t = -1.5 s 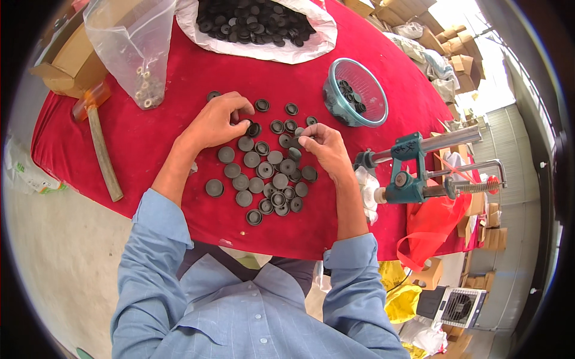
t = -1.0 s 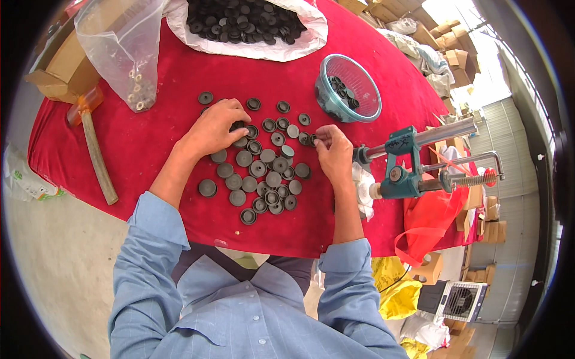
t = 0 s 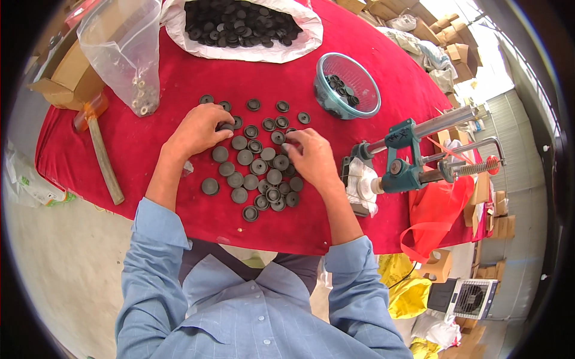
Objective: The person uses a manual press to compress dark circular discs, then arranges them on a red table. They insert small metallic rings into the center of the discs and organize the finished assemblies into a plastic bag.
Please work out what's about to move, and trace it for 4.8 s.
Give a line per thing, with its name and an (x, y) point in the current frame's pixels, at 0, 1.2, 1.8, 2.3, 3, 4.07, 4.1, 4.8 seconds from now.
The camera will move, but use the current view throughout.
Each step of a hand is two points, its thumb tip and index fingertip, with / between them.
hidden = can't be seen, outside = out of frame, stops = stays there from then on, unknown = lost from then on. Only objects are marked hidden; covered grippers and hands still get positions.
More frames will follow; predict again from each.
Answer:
dark round disc: (210, 186) (210, 186) (210, 186) (210, 186) (210, 186) (191, 179) (193, 175) (190, 167)
left hand: (228, 133)/(231, 120) (200, 139)/(205, 128) (222, 162)/(225, 146) (207, 157)/(212, 147) (239, 148)/(241, 133) (191, 188)/(187, 179) (192, 186)/(188, 176) (201, 196)/(200, 178)
right hand: (291, 145)/(291, 137) (291, 160)/(284, 146) (293, 153)/(291, 145) (268, 157)/(270, 147) (277, 135)/(281, 131) (241, 146)/(238, 140) (241, 143)/(238, 137) (224, 178)/(222, 168)

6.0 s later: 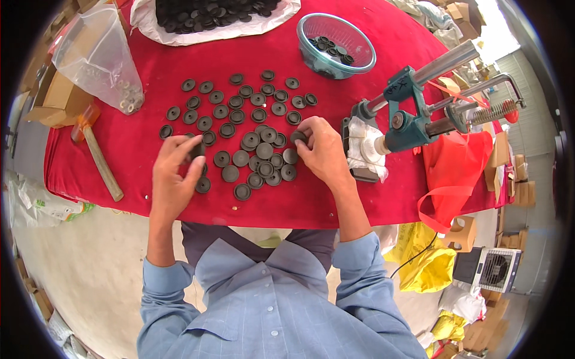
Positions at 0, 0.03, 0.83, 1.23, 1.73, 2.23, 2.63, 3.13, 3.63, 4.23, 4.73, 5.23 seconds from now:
left hand: (201, 161)/(202, 138) (195, 161)/(196, 140) (160, 152)/(161, 150) (211, 161)/(207, 148) (231, 159)/(231, 140) (230, 145)/(229, 138) (250, 150)/(250, 133) (247, 142)/(248, 124) (249, 156)/(254, 139) (240, 143)/(240, 136) (225, 169)/(225, 159) (225, 183)/(223, 166)
right hand: (300, 142)/(302, 127) (302, 141)/(303, 128) (276, 145)/(267, 129) (311, 152)/(312, 138) (284, 143)/(285, 128) (269, 157)/(272, 145) (268, 161)/(269, 149) (286, 148)/(287, 142) (297, 163)/(293, 147) (299, 154)/(298, 148) (290, 186)/(293, 169) (269, 187)/(269, 171)

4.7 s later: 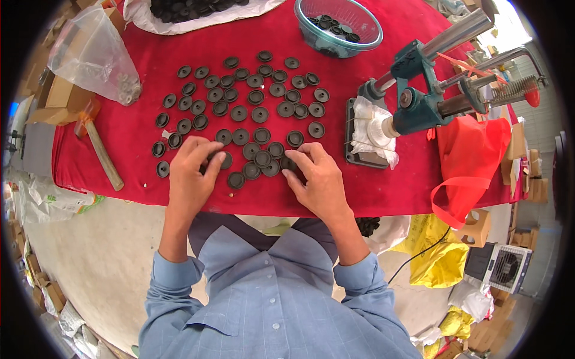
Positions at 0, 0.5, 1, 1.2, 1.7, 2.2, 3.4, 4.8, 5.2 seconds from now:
dark round disc: (235, 180) (235, 180) (235, 180) (235, 180) (235, 180) (235, 180) (235, 180) (236, 175) (232, 166)
dark round disc: (224, 160) (224, 159) (222, 156) (222, 170) (216, 171) (216, 171) (216, 171) hidden hidden
dark round disc: (288, 163) (288, 163) (288, 163) (288, 163) (270, 168) (270, 168) (270, 168) (271, 166) (266, 159)
left hand: (220, 156)/(219, 145) (221, 170)/(217, 153) (220, 161)/(218, 150) (219, 167)/(216, 161) (214, 173)/(210, 170) (203, 191)/(153, 156) (190, 95)/(171, 71) (250, 182)/(229, 131) (214, 172)/(186, 138)
right hand: (289, 172)/(292, 153) (267, 173)/(266, 155) (276, 153)/(277, 142) (283, 136)/(284, 126) (276, 174)/(272, 162) (288, 175)/(300, 143) (313, 90)/(330, 71) (263, 170)/(293, 121) (302, 173)/(323, 137)

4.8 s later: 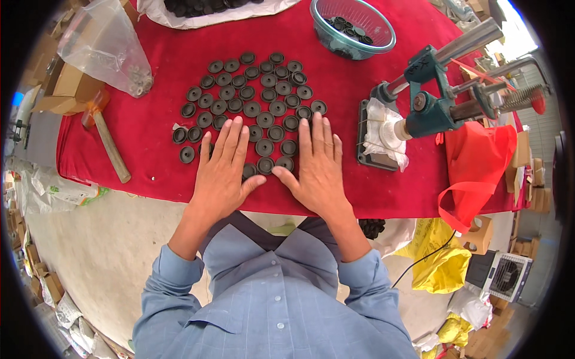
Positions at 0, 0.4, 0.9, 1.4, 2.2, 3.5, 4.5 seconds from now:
clear plastic bag: (105, 47) (105, 47) (105, 47) (105, 47) (105, 47) (107, 87) (131, 104)
dark round disc: (249, 171) (240, 154) stops
left hand: (261, 179)/(243, 127) (226, 168)/(198, 132) (220, 154)/(188, 129) (211, 165)/(174, 143) (116, 110)/(109, 85) (135, 70)/(116, 50) (142, 77)/(136, 76)
right hand: (275, 168)/(307, 121) (314, 172)/(336, 138) (314, 187)/(330, 156) (316, 185)/(324, 160) (326, 186)/(330, 165) (332, 186)/(332, 170) (334, 187)/(332, 173)

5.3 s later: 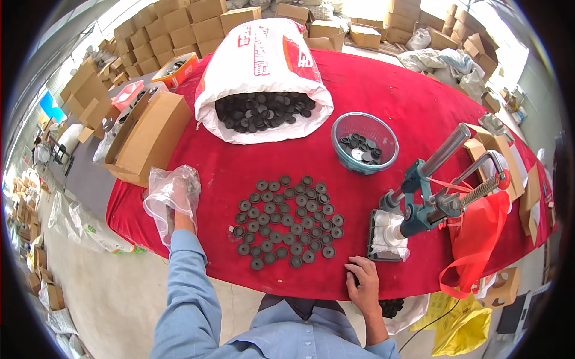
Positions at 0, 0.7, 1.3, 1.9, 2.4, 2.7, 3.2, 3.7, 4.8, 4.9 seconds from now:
clear plastic bag: (172, 199) (189, 196) (188, 213) stops
handful of small metal rings: hidden hidden (219, 253) (297, 289) (299, 288) (299, 288) (301, 289) (303, 291) (291, 294) (292, 294)
left hand: (185, 174)/(187, 173) (202, 169)/(203, 166) (210, 237)/(221, 241) (297, 271)/(307, 277) (297, 271)/(309, 281) (298, 271)/(310, 280) (299, 272)/(311, 281) (300, 270)/(315, 279) (288, 277)/(304, 278) (289, 278)/(304, 280)
right hand: (351, 275)/(349, 266) (357, 272)/(355, 266) (334, 275)/(333, 264) (332, 264)/(334, 257) (334, 256)/(333, 248) (336, 262)/(330, 250) (335, 268)/(330, 253) (308, 286)/(307, 273) (323, 272)/(316, 258) (325, 272)/(318, 257)

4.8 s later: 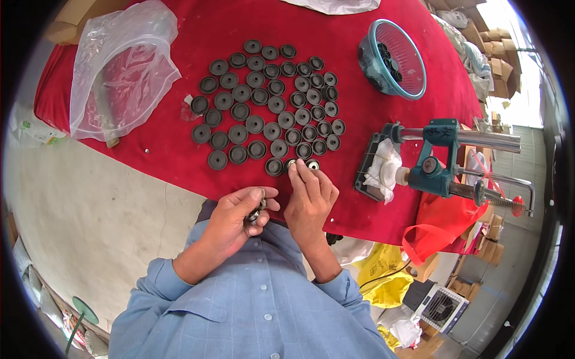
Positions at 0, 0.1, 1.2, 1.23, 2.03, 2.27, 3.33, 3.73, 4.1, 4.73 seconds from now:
handful of small metal rings: (255, 211) (256, 212) hidden hidden (244, 211) (244, 211) (241, 211) stops
small metal ring: hidden hidden (271, 195) (272, 196) (282, 151) stops
small metal ring: hidden hidden hidden hidden hidden hidden (346, 143) (332, 142) stops
left hand: (254, 187)/(273, 191) (257, 188)/(273, 193) (266, 196)/(276, 206) (266, 197)/(276, 205) (244, 193)/(262, 185) (244, 194)/(262, 185) (243, 195)/(259, 189) (244, 195)/(260, 192) (243, 194)/(259, 190) (237, 192)/(256, 180)
right hand: (297, 186)/(295, 166) (299, 187)/(297, 166) (276, 203)/(272, 188) (275, 204)/(272, 188) (287, 171)/(283, 152) (282, 170)/(282, 150) (342, 147)/(346, 141) (332, 150)/(334, 141) (331, 165)/(331, 145) (257, 205)/(259, 189)

